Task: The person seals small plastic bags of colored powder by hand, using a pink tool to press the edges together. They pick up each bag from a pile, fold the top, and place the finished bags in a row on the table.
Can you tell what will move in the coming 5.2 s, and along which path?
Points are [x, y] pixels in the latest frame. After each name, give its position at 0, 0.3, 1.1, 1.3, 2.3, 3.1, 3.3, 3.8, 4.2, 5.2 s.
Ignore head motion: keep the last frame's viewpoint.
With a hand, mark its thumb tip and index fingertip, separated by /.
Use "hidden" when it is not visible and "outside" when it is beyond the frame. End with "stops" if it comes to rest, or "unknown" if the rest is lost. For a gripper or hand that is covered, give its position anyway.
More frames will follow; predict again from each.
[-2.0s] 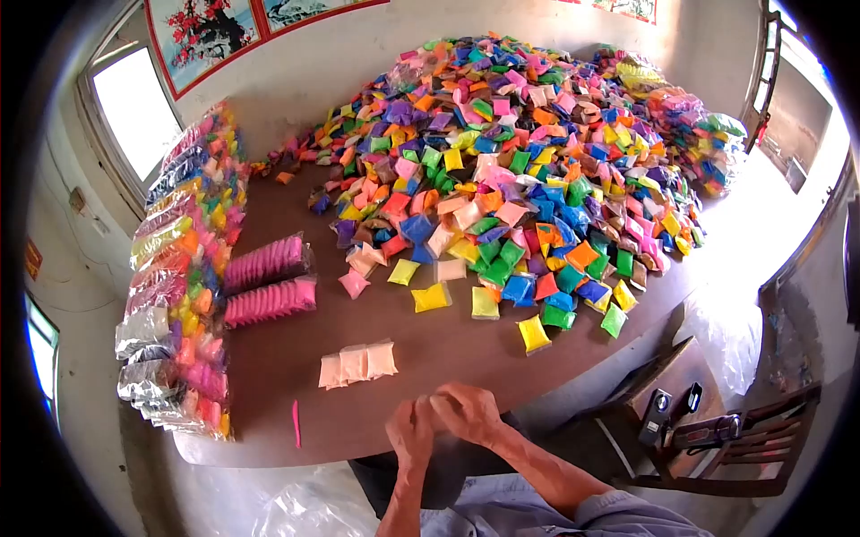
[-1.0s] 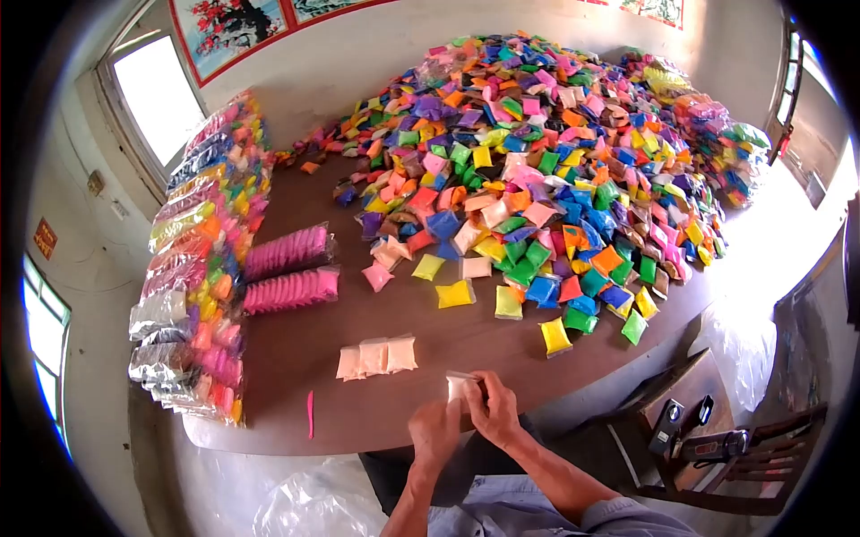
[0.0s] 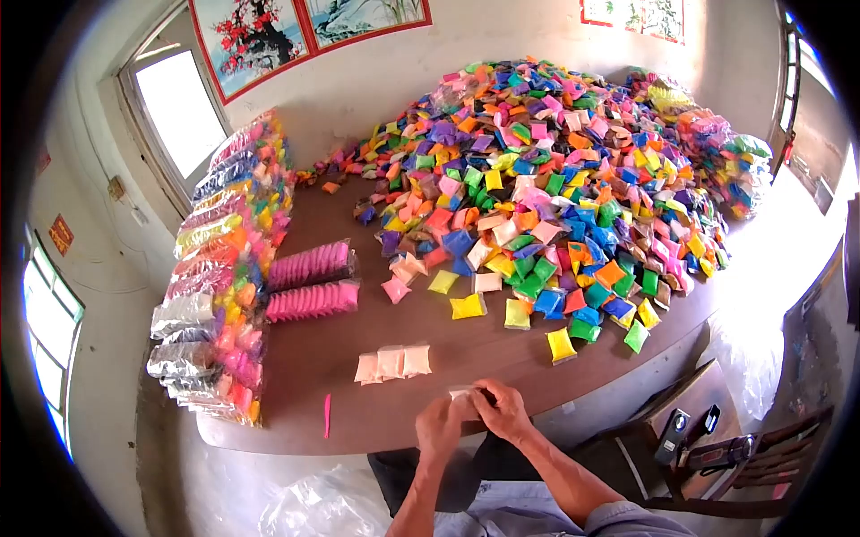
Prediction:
right hand: [471, 394]/[472, 388] [470, 397]/[471, 391] [467, 399]/[467, 394] [473, 397]/[472, 391] [467, 398]/[469, 386] [475, 389]/[484, 375] [472, 390]/[480, 374] [472, 396]/[474, 380] [473, 393]/[473, 385] [473, 396]/[472, 391]

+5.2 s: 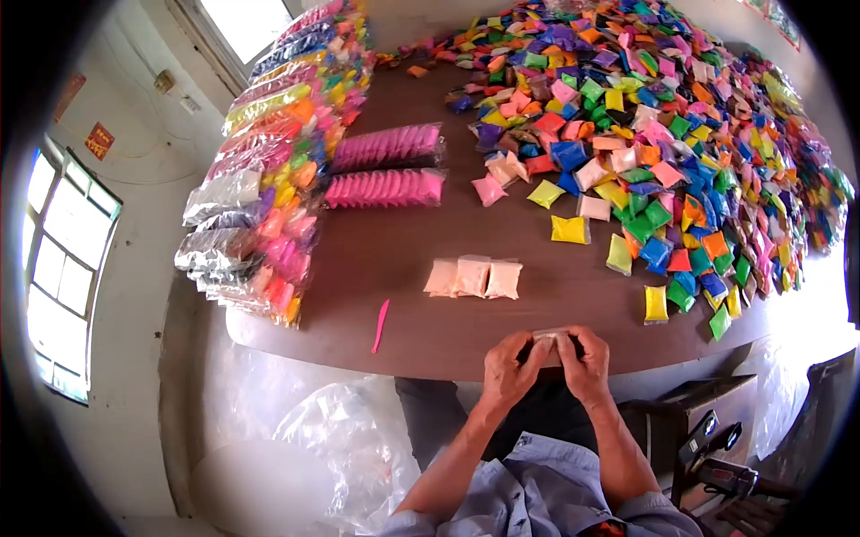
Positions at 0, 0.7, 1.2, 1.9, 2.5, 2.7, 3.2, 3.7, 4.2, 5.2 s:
right hand: [561, 339]/[561, 333] [567, 334]/[564, 330] [564, 336]/[564, 329] [569, 332]/[574, 321] [570, 334]/[577, 319] [567, 337]/[572, 320] [566, 340]/[570, 322] [562, 341]/[563, 328] [559, 339]/[560, 333] [560, 343]/[562, 336]

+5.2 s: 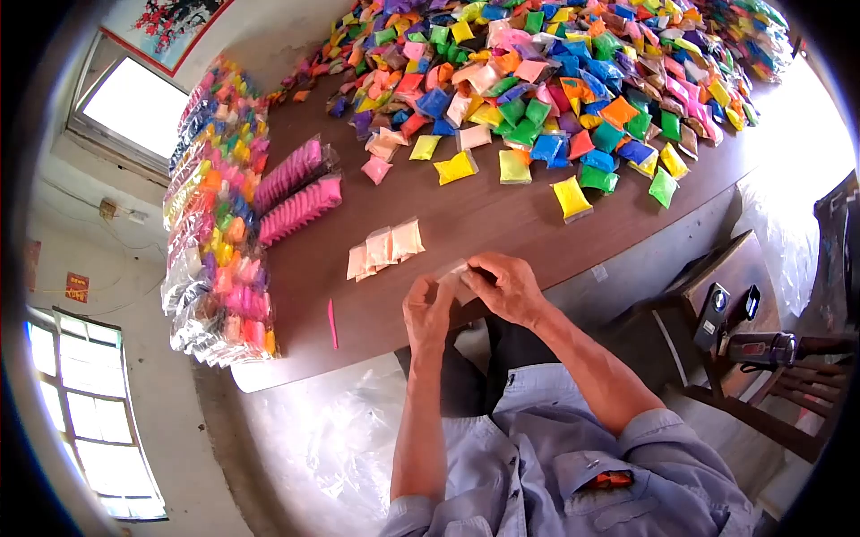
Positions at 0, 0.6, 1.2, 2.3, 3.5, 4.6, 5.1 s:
small peach powder bag: [457, 278] [462, 277] [460, 271] [461, 272] [462, 268] [463, 258] [463, 258]
left hand: [447, 276]/[452, 282] [456, 281]/[453, 294] stops
right hand: [467, 275]/[470, 269] [471, 269]/[471, 263] [469, 267]/[474, 260] [471, 270]/[472, 263] [470, 264]/[473, 258] [473, 265]/[474, 248] [472, 267]/[473, 246]

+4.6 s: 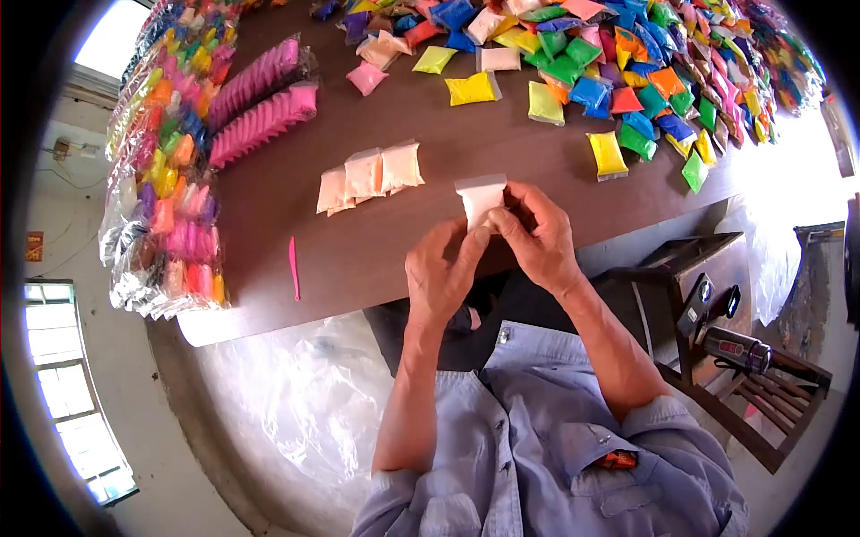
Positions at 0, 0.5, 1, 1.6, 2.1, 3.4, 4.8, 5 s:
small peach powder bag: [482, 201] [482, 201] [485, 201] [481, 212] [477, 222] [468, 231] [472, 243] [471, 238]
left hand: [476, 229]/[468, 231] [474, 228]/[468, 230] [471, 231]/[467, 226] [475, 230]/[466, 228] [472, 230]/[465, 235] [457, 231]/[454, 220] [458, 235]/[455, 231] [447, 230]/[447, 231]
right hand: [495, 213]/[497, 191] [493, 215]/[494, 188] [496, 209]/[496, 186] [491, 219]/[492, 203] [490, 222]/[489, 208] [485, 230]/[485, 213] [477, 246]/[478, 228] [477, 244]/[477, 223]

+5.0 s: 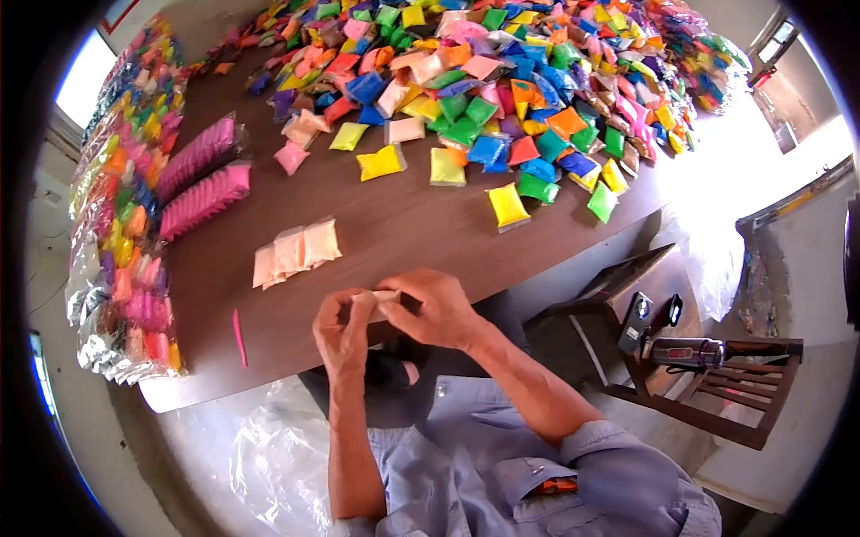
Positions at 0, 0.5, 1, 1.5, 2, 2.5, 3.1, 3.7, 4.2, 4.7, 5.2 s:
left hand: [362, 296]/[364, 296] [370, 294]/[370, 293] [372, 293]/[368, 299] [331, 336]/[326, 324] [270, 429]/[288, 426] [297, 437]/[309, 436] [314, 461]/[319, 455] [267, 493]/[268, 484] [369, 333]/[355, 322] [363, 309]/[365, 313] [373, 310]/[369, 322]
right hand: [387, 306]/[386, 288] [393, 302]/[387, 284] [390, 294]/[387, 282] [395, 287]/[389, 280] [406, 295]/[397, 284] [399, 293]/[391, 280] [388, 294]/[386, 281] [391, 288]/[391, 275] [399, 284]/[395, 280] [376, 287]/[378, 293] [373, 287]/[372, 292]

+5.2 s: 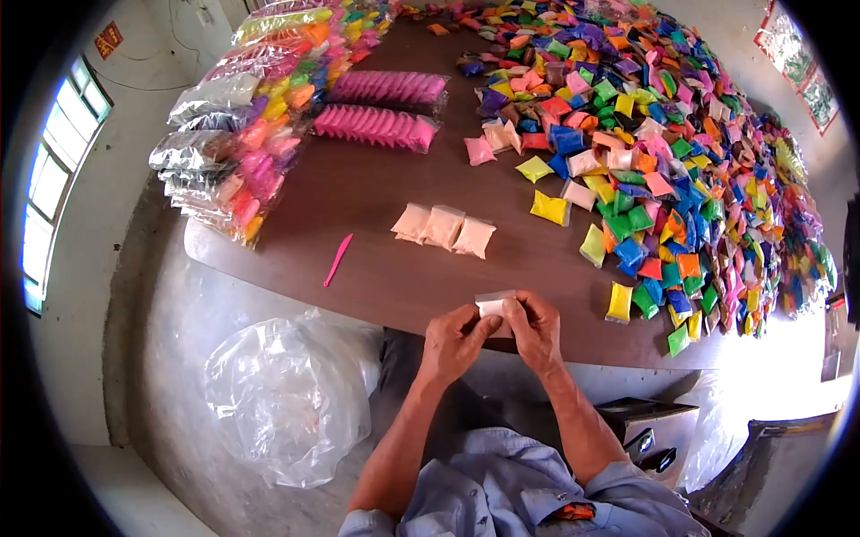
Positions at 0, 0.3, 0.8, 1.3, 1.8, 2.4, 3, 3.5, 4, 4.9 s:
left hand: [496, 319]/[480, 324] [487, 313]/[476, 324] [490, 315]/[476, 324] [496, 317]/[484, 319] [496, 317]/[484, 317] [495, 317]/[488, 309] [488, 312]/[484, 308] [488, 313]/[483, 315] [483, 312]/[481, 311] [485, 314]/[477, 320]

